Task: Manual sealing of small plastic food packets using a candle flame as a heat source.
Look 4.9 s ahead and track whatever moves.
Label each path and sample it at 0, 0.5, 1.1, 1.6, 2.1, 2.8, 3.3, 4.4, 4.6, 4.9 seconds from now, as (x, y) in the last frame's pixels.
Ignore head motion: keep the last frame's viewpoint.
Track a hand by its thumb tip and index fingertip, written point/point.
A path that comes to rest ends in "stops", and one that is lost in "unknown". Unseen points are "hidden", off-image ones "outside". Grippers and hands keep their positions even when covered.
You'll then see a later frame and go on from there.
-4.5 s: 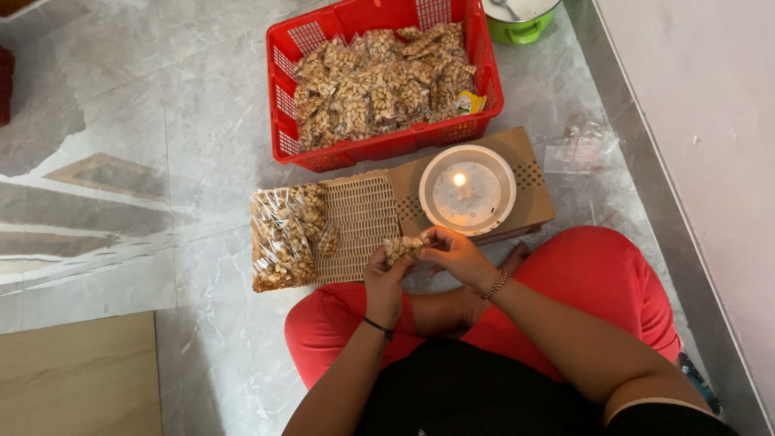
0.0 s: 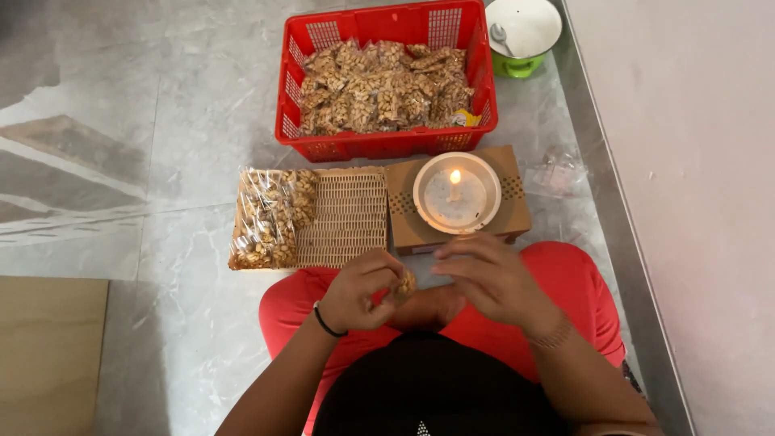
small clear packet of peanuts: (403, 286) (410, 288) (409, 270) (408, 272) (407, 273) (409, 266) (408, 271) stops
left hand: (396, 287)/(392, 293) (407, 293)/(409, 291) (412, 269)/(415, 258) (403, 259)/(411, 257) (400, 256)/(403, 254) (394, 250)/(396, 251) (402, 255)/(401, 254) (399, 251)/(400, 248) stops
right hand: (458, 276)/(437, 268) (423, 276)/(423, 279) (419, 262)/(419, 262) (420, 261)/(418, 247) (412, 258)/(414, 258) (417, 255)/(419, 256) (415, 256)/(417, 256) (412, 253)/(412, 249) stops

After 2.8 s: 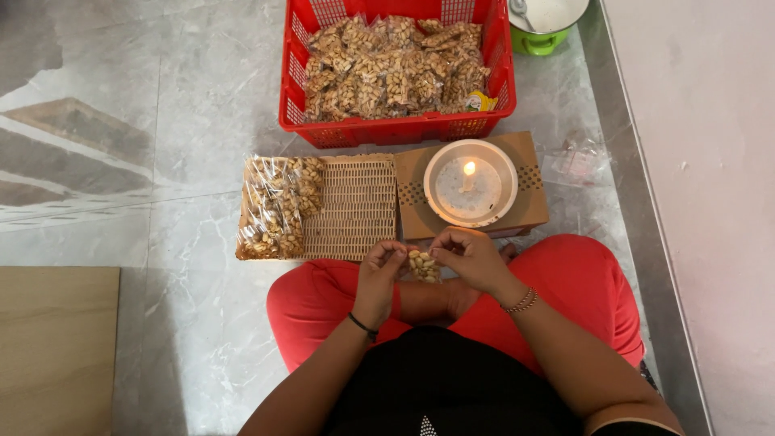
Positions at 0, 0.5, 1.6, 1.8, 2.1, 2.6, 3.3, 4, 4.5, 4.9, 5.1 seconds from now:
left hand: (407, 248)/(409, 249) (415, 253)/(414, 252) (412, 249)/(413, 245) (413, 250)/(413, 246) (413, 250)/(412, 243) (411, 252)/(411, 244) (409, 257)/(409, 250) (414, 257)/(407, 258) (413, 256)/(403, 259) (425, 258)/(421, 249) (421, 254)/(421, 251)

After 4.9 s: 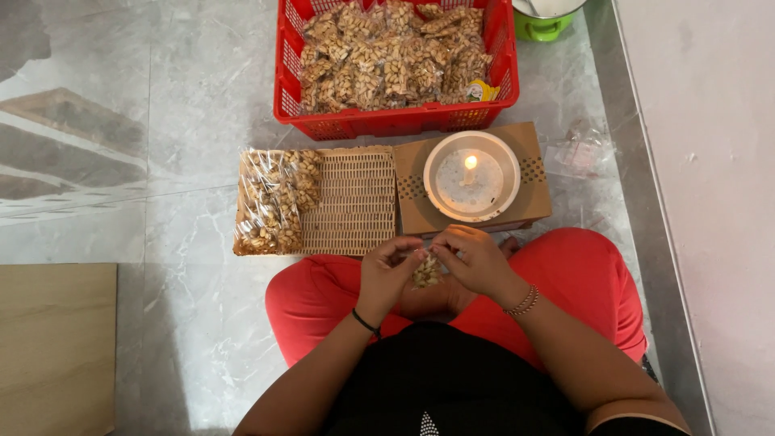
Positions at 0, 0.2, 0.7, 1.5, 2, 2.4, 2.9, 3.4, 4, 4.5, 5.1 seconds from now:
small clear packet of peanuts: (425, 269) (427, 269) (426, 260) (434, 232) (452, 208) (452, 204) (457, 199) (464, 197) (472, 196) stops
left hand: (426, 253)/(421, 244) (422, 249)/(422, 246) (416, 242)/(416, 239) (416, 222)/(413, 222) (430, 195)/(430, 194) (433, 188)/(432, 189) (438, 181)/(436, 185) (446, 178)/(444, 181) (454, 179)/(452, 179) stops
right hand: (433, 246)/(436, 255) (432, 245)/(434, 254) (432, 243)/(431, 246) (446, 210)/(443, 218) (464, 184)/(464, 194) (463, 180)/(463, 190) (469, 174)/(468, 185) (480, 171)/(473, 181) (491, 176)/(485, 182) (499, 174)/(494, 183) (491, 173)/(487, 181)

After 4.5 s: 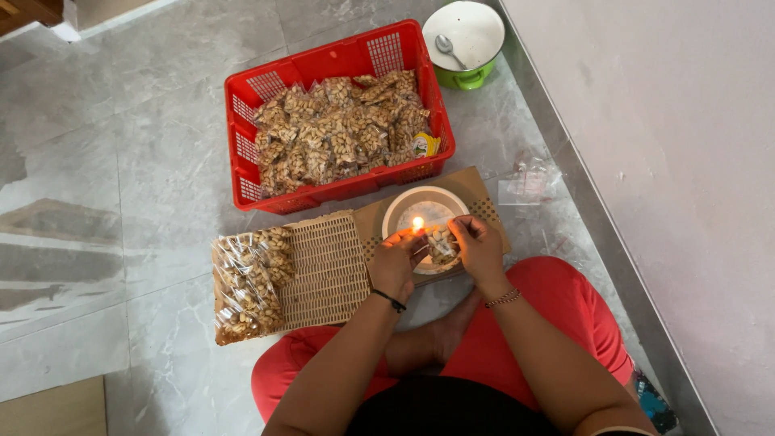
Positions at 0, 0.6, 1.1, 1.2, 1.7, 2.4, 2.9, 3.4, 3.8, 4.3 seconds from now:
small clear packet of peanuts: (441, 246) (434, 245) (400, 267) (392, 277) (374, 309) (367, 309) (374, 295) (377, 297) (375, 293) (372, 291)
left hand: (419, 235)/(420, 232) (415, 231)/(415, 232) (380, 260)/(379, 260) (373, 268)/(373, 267) (364, 297)/(366, 295) (349, 301)/(353, 293) (376, 302)/(365, 288) (382, 307)/(379, 293) (372, 302)/(360, 282) (369, 297)/(361, 280)
right hand: (452, 222)/(450, 230) (444, 222)/(442, 230) (407, 247)/(410, 253) (399, 256)/(401, 260) (376, 293)/(374, 294) (376, 314)/(373, 289) (380, 311)/(380, 301) (382, 303)/(389, 299) (383, 309)/(389, 300) (391, 301)/(386, 273)

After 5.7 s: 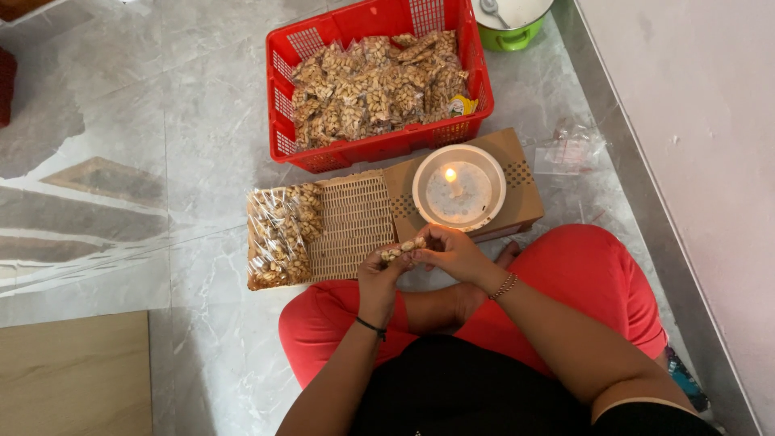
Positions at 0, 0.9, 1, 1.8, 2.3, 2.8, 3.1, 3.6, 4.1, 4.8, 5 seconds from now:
small clear packet of peanuts: (403, 249) (413, 245) (412, 246) (408, 238) (409, 247) (408, 248) (409, 244) (410, 242) (375, 215) (345, 98) (345, 98)
left hand: (408, 253)/(403, 248) (409, 253)/(406, 248) (408, 254)/(404, 244) (401, 251)/(391, 233) (406, 252)/(402, 244) (408, 251)/(404, 244) (411, 250)/(404, 241) (412, 248)/(407, 242) (369, 224)/(368, 218) (266, 205)/(266, 202) (267, 253)/(261, 248)

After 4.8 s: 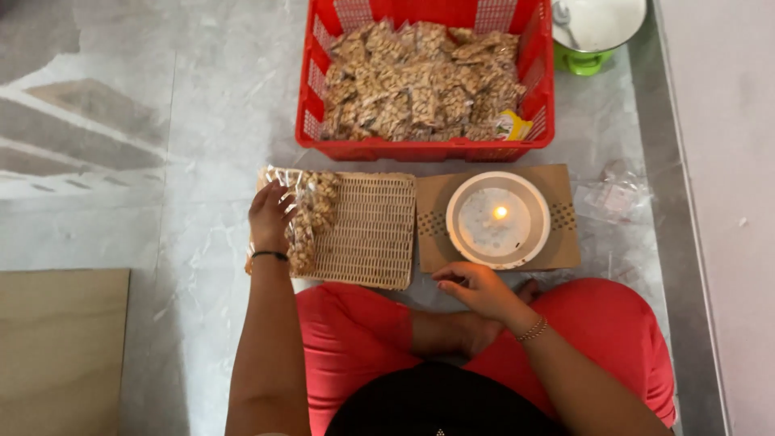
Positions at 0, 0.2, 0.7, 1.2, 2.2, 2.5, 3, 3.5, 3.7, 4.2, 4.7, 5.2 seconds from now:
small clear packet of peanuts: hidden hidden (282, 252) (348, 269) (437, 288) (437, 292) (434, 292) (434, 289) (434, 290) (437, 292) (437, 295) (440, 299)
left hand: (280, 187)/(279, 182) (270, 235)/(264, 227) (296, 260)/(298, 256) (349, 272)/(347, 269) (442, 290)/(440, 271) (433, 281)/(438, 273) (428, 274)/(428, 264) (420, 271)/(423, 268) (422, 272)/(427, 270) (424, 274)/(430, 273) stops
right hand: (439, 284)/(433, 278) (440, 282)/(435, 274) (432, 291)/(428, 283) (424, 293)/(419, 283) (452, 282)/(451, 283) (455, 277)/(452, 280) (454, 279)/(453, 279) (457, 278)/(455, 280) (457, 276)/(454, 277) (443, 280)/(444, 276) (446, 281)/(445, 280) (448, 280)/(446, 273)

